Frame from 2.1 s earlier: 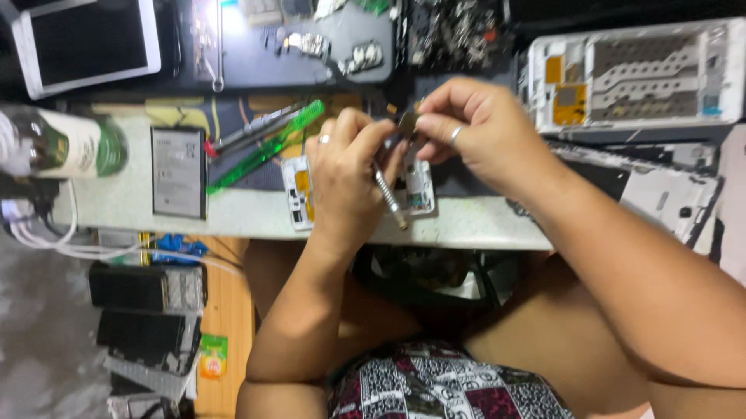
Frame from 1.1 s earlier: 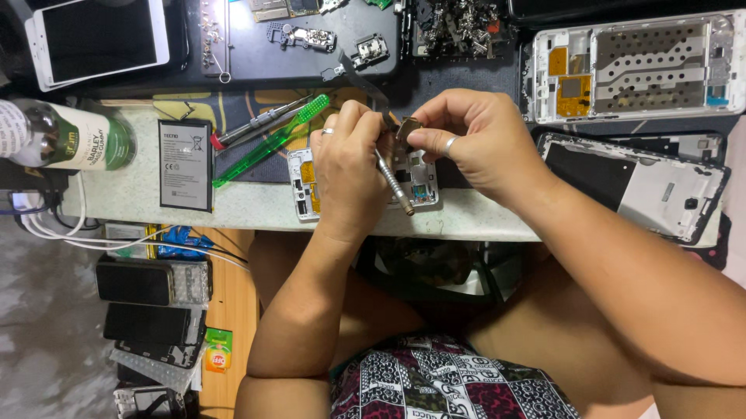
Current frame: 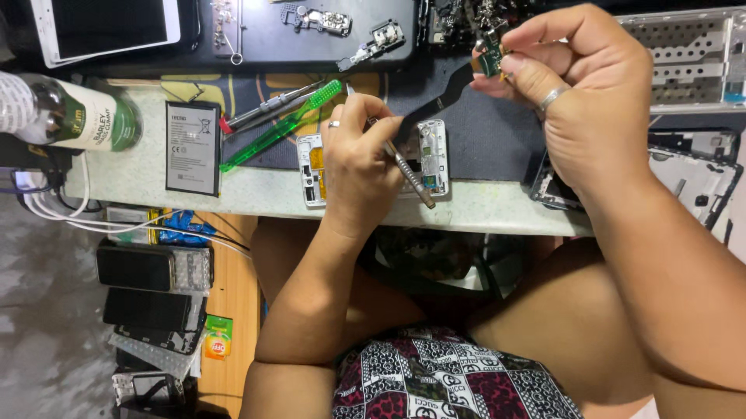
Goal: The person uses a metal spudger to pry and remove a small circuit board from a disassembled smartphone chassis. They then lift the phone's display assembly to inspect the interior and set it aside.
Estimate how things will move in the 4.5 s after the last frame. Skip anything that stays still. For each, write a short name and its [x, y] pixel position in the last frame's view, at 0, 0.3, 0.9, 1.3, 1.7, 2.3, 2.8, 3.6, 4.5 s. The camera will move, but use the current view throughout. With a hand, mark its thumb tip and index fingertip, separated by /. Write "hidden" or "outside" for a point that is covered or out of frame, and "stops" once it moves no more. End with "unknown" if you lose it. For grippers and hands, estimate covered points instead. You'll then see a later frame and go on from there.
metal spudger: [392, 152] [405, 157] [361, 172] [355, 172] [357, 173] [360, 181] [331, 186] [333, 173] [342, 177]
small green circuit board with flex cable: [490, 56] [487, 52] [422, 120] [417, 130] [409, 125] [419, 151] [443, 116] [704, 69] [713, 35]
stack of dark phone display assemblies: [659, 180] [659, 180] [659, 180] [659, 180] [659, 180] [659, 180] [659, 180] [659, 180] [643, 169]
left hand: [403, 136]/[404, 124] [407, 140]/[414, 127] [411, 129]/[401, 118] [406, 137]/[393, 136] [410, 137]/[395, 128] [419, 156]/[403, 149] [382, 142]/[373, 141] [377, 124]/[370, 125] [388, 132]/[381, 130]
right hand: [504, 50]/[511, 33] [498, 56]/[516, 15] [429, 135]/[420, 107] [415, 148]/[415, 102] [413, 164]/[406, 122] [425, 156]/[420, 150] [444, 115]/[448, 107] [741, 67]/[722, 76] [619, 219]/[611, 151]

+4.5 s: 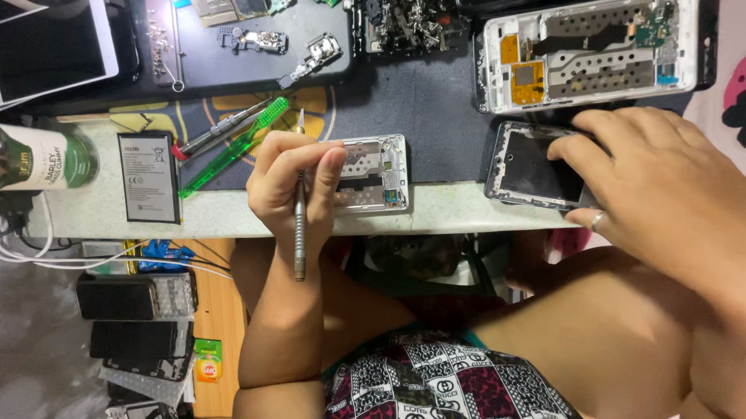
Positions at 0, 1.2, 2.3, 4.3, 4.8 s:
metal spudger: [300, 196] [320, 197] [356, 217] [344, 214] [342, 203]
stack of dark phone display assemblies: [571, 169] [542, 125] [369, 103] hidden hidden
left hand: [341, 147]/[334, 145] [358, 148]/[346, 147] [402, 187]/[381, 171] [373, 174]/[358, 160] [372, 170]/[360, 157]
right hand: [587, 210]/[570, 144] [561, 185]/[575, 96] [486, 109]/[462, 50] unknown

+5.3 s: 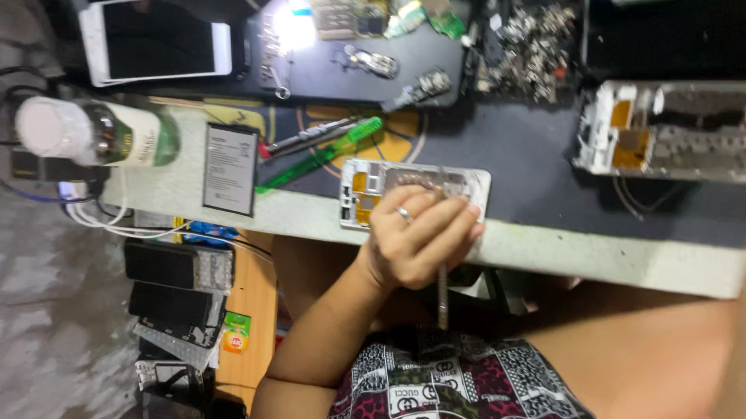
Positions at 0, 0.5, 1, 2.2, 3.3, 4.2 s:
metal spudger: [442, 250] [407, 282] [360, 258] [405, 223] [381, 215] [389, 211]
white smartphone chassis: [415, 198] [420, 202] [447, 193] [437, 183] stops
left hand: [477, 219]/[472, 208] [442, 285]/[434, 227] [373, 281]/[385, 189] [439, 208]/[432, 202] [422, 197]/[417, 183] [427, 192]/[424, 178]
right hand: [500, 98]/[482, 22] [460, 252]/[458, 193] [492, 248]/[492, 192] [522, 233]/[507, 218] [527, 230]/[520, 221] [504, 240]/[508, 225]

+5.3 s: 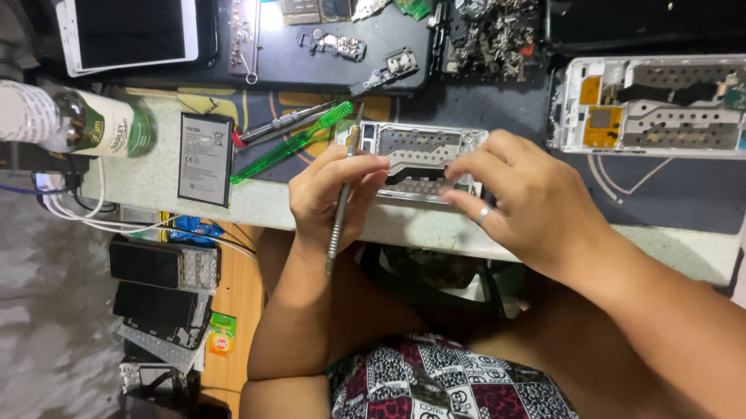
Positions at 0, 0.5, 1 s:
metal spudger: [345, 190] [282, 197] [278, 197]
black flex cable: [416, 173] [490, 163] [429, 172]
left hand: [384, 169]/[377, 157] [323, 165]/[303, 157] [310, 164]/[292, 155]
right hand: [451, 195]/[456, 170] [464, 168]/[458, 152] [443, 204]/[433, 187]

